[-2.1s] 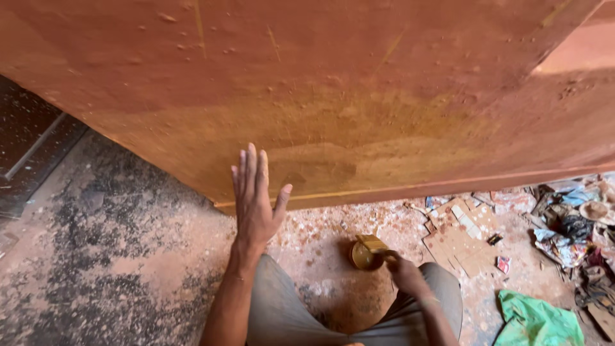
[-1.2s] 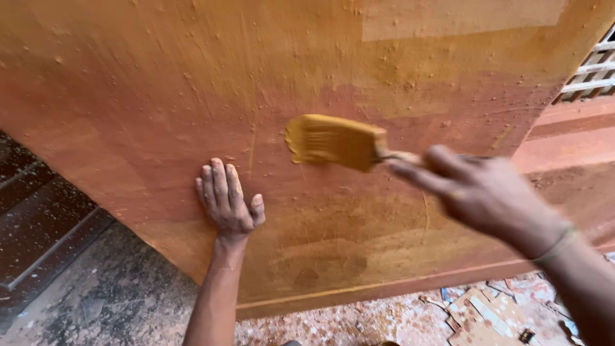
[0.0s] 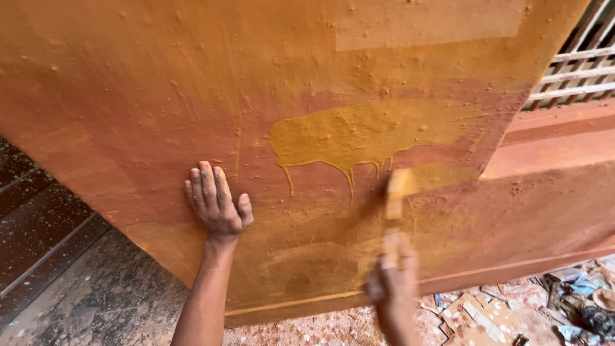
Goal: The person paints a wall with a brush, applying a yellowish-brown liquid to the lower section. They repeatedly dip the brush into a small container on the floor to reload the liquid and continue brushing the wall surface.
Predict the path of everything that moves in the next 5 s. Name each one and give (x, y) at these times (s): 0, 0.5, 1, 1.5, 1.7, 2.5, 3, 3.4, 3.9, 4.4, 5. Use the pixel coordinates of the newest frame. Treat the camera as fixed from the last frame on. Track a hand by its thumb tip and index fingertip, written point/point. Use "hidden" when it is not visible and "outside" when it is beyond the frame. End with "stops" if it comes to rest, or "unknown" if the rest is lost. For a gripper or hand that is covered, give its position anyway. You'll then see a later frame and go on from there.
wide flat paintbrush: (395, 210) (381, 204) (467, 184) (327, 188) (442, 180) (307, 216) (283, 239) (330, 225) (301, 264) (249, 267) (233, 211)
left hand: (243, 194)/(216, 167) (240, 194)/(215, 167) (243, 194)/(218, 168) (234, 194)/(217, 169) (236, 194)/(220, 169) (234, 194)/(228, 169) (203, 202)/(183, 178) (198, 202)/(182, 177) (195, 205)/(189, 181) (190, 212)/(172, 186) (184, 225)/(160, 194)
right hand: (387, 252)/(389, 234) (401, 251)/(382, 224) (450, 225)/(455, 205) (355, 242)/(335, 213) (470, 230)/(448, 196) (329, 270)/(324, 229) (288, 279)/(285, 251) (335, 280)/(331, 253) (311, 322)/(312, 284) (253, 307)/(250, 280) (245, 250)/(234, 226)

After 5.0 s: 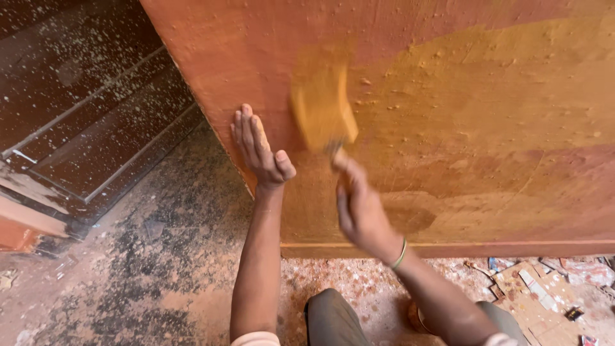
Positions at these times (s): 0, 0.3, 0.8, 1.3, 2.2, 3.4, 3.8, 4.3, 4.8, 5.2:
wide flat paintbrush: (332, 137) (334, 211) (308, 124) (373, 179) (394, 148) (440, 181) (513, 175) outside outside outside
left hand: (277, 150)/(255, 115) (277, 148)/(255, 111) (276, 152)/(250, 115) (275, 149)/(251, 112) (269, 145)/(246, 112) (268, 134)/(249, 105) (365, 155)/(353, 128) (414, 159)/(401, 130) (410, 154)/(396, 127) (405, 155)/(391, 129)
right hand: (339, 181)/(335, 153) (354, 248)/(345, 220) (339, 165)/(339, 161) (402, 224)/(399, 199) (384, 201)/(385, 182) (435, 219)/(439, 202) (526, 213)/(514, 191) outside/(592, 213) outside outside

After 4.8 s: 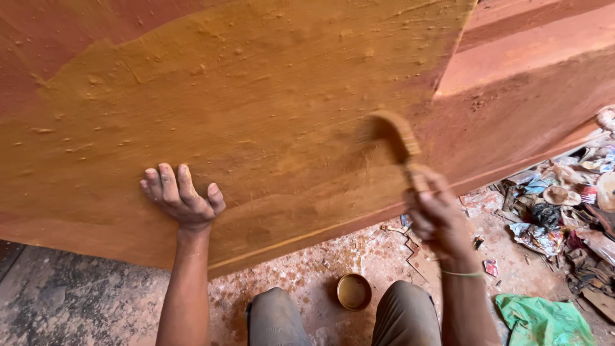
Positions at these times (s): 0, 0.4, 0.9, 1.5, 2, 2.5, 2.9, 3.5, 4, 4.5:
wide flat paintbrush: (406, 152) (432, 146) (414, 166) (322, 227) (404, 196) (426, 186) (315, 199) (460, 150) (384, 174) (335, 207)
left hand: (212, 186)/(181, 164) (210, 187)/(180, 166) (211, 184)/(178, 165) (205, 185)/(173, 166) (201, 187)/(170, 169) (200, 187)/(168, 167) (203, 184)/(170, 166) (206, 186)/(177, 167) stops
right hand: (425, 190)/(415, 167) (420, 181)/(423, 186) (424, 200)/(419, 185) (341, 254)/(336, 245) (400, 224)/(403, 209) (416, 222)/(417, 204) (328, 241)/(322, 220) (457, 179)/(455, 164) (395, 202)/(382, 189) (359, 232)/(347, 214)

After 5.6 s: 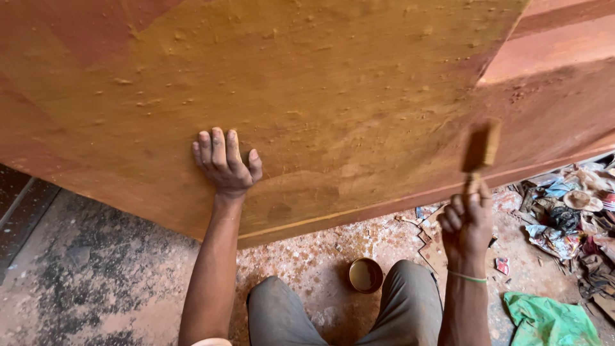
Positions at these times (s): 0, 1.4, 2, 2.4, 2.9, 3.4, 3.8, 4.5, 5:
wide flat paintbrush: (477, 165) (342, 183) (319, 191) (330, 175) (340, 189) (319, 206) (325, 197) (288, 209) (322, 190)
right hand: (473, 188)/(468, 175) (352, 214)/(348, 203) (332, 228)/(329, 213) (340, 215)/(336, 195) (345, 228)/(340, 207) (332, 238)/(323, 222) (336, 225)/(330, 207) (308, 240)/(302, 229) (318, 225)/(316, 211)

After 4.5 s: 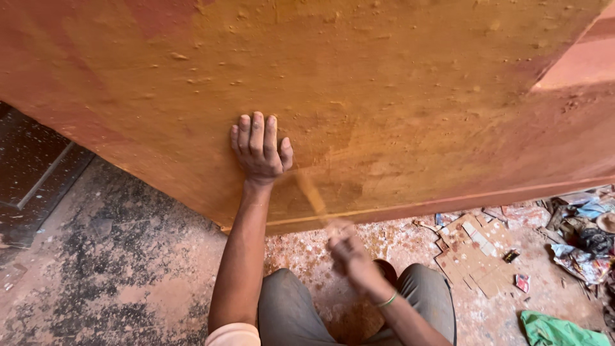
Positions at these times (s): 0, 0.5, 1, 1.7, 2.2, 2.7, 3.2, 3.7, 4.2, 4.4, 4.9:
wide flat paintbrush: (317, 205) (354, 187) (344, 182) (328, 190) (499, 142) (363, 147) (445, 143) (471, 147) (401, 194) (482, 190) (401, 194)
left hand: (286, 141)/(271, 118) (285, 145)/(272, 120) (282, 142)/(270, 116) (282, 142)/(268, 117) (280, 142)/(266, 119) (283, 140)/(269, 116) (284, 140)/(269, 116) (285, 133)/(268, 109) (284, 127)/(267, 100) (278, 126)/(261, 100) (321, 198)/(296, 180)
right hand: (336, 237)/(330, 226) (348, 223)/(346, 209) (353, 214)/(348, 196) (345, 229)/(336, 209) (460, 182)/(483, 157) (378, 201)/(365, 169) (435, 175)/(437, 200) (474, 191)/(475, 171) (417, 220)/(417, 205) (471, 209)/(467, 213) (405, 222)/(414, 200)

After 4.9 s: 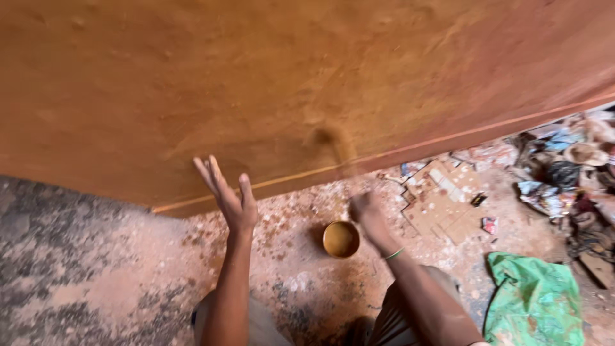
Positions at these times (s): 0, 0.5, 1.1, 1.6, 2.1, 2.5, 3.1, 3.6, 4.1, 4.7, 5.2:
wide flat paintbrush: (347, 161) (343, 156) (443, 151) (334, 172) (386, 153) (334, 165) (376, 146) (388, 143) (325, 161) (358, 154) (312, 191)
left hand: (244, 174)/(209, 154) (252, 172)/(217, 149) (251, 172)/(219, 149) (253, 172)/(219, 149) (257, 174)/(223, 150) (257, 174)/(223, 151) (257, 175)/(220, 152) (256, 175)/(222, 151) (256, 176)/(222, 151) (258, 176)/(227, 151) (256, 174)/(228, 149)
right hand: (351, 194)/(363, 167) (344, 190)/(343, 175) (419, 169)/(432, 160) (340, 204)/(338, 190) (377, 180)/(384, 168) (346, 196)/(339, 182) (366, 178)/(371, 166) (378, 181)/(388, 165) (335, 202)/(332, 184) (359, 194)/(362, 176) (319, 214)/(318, 200)

